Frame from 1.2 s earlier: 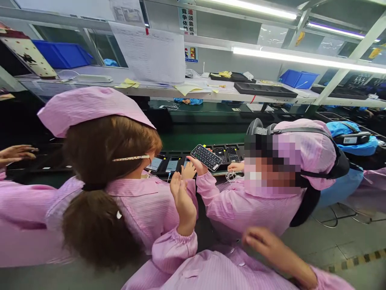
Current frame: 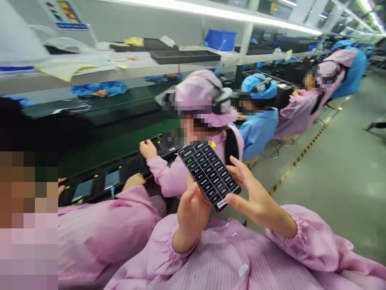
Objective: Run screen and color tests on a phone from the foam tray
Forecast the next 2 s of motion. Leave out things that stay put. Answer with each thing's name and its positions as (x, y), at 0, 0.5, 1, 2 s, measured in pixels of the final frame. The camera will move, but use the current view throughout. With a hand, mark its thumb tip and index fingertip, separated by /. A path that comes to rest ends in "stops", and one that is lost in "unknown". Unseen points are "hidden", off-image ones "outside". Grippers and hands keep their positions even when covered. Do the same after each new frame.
black smartphone with yellow sticker: (209, 175) outside outside outside
left hand: (197, 182)/(201, 163) outside/(385, 180) outside outside
right hand: (223, 202)/(229, 158) outside outside outside

